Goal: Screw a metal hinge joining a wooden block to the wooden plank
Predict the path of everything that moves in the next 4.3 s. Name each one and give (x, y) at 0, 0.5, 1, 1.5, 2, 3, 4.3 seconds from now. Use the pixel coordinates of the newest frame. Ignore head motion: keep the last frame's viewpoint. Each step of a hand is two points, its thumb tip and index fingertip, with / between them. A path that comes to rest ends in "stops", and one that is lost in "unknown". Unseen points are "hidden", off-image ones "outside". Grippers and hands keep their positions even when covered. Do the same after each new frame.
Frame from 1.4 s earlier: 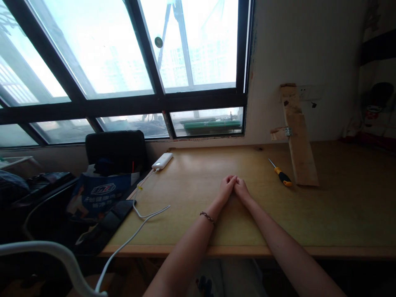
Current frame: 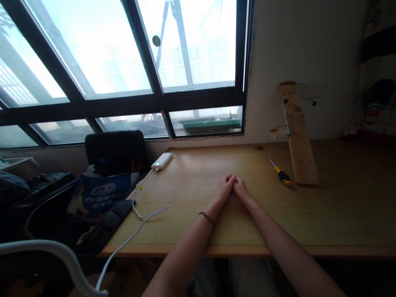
long wooden plank with hinge and block: (298, 134) (298, 134) (298, 134) (298, 134) (298, 135) (300, 130) (240, 173)
left hand: (235, 176)/(235, 182) (235, 176)/(235, 182) (235, 176)/(236, 182) (233, 175)/(235, 176) (240, 180)/(239, 187) (303, 163)/(301, 158) (238, 194)/(240, 186)
right hand: (229, 178)/(226, 180) (230, 178)/(226, 179) (230, 179)/(226, 180) (245, 170)/(243, 171) (312, 165)/(317, 162) (316, 163)/(309, 166) unknown

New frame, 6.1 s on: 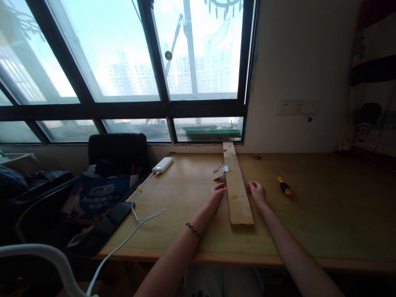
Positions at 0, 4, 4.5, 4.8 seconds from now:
yellow and black screwdriver: (283, 185) (231, 149) stops
right hand: (249, 181)/(248, 183) (225, 153)/(228, 150) stops

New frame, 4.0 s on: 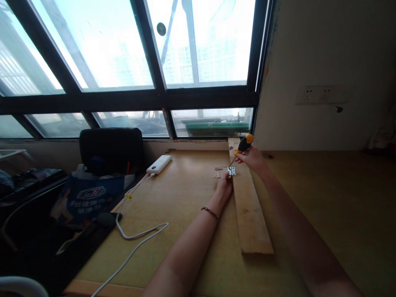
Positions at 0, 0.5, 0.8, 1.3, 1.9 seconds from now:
right hand: (234, 154)/(238, 149) (237, 150)/(242, 147) (237, 152)/(242, 149) (242, 145)/(248, 147) (242, 149)/(247, 149)

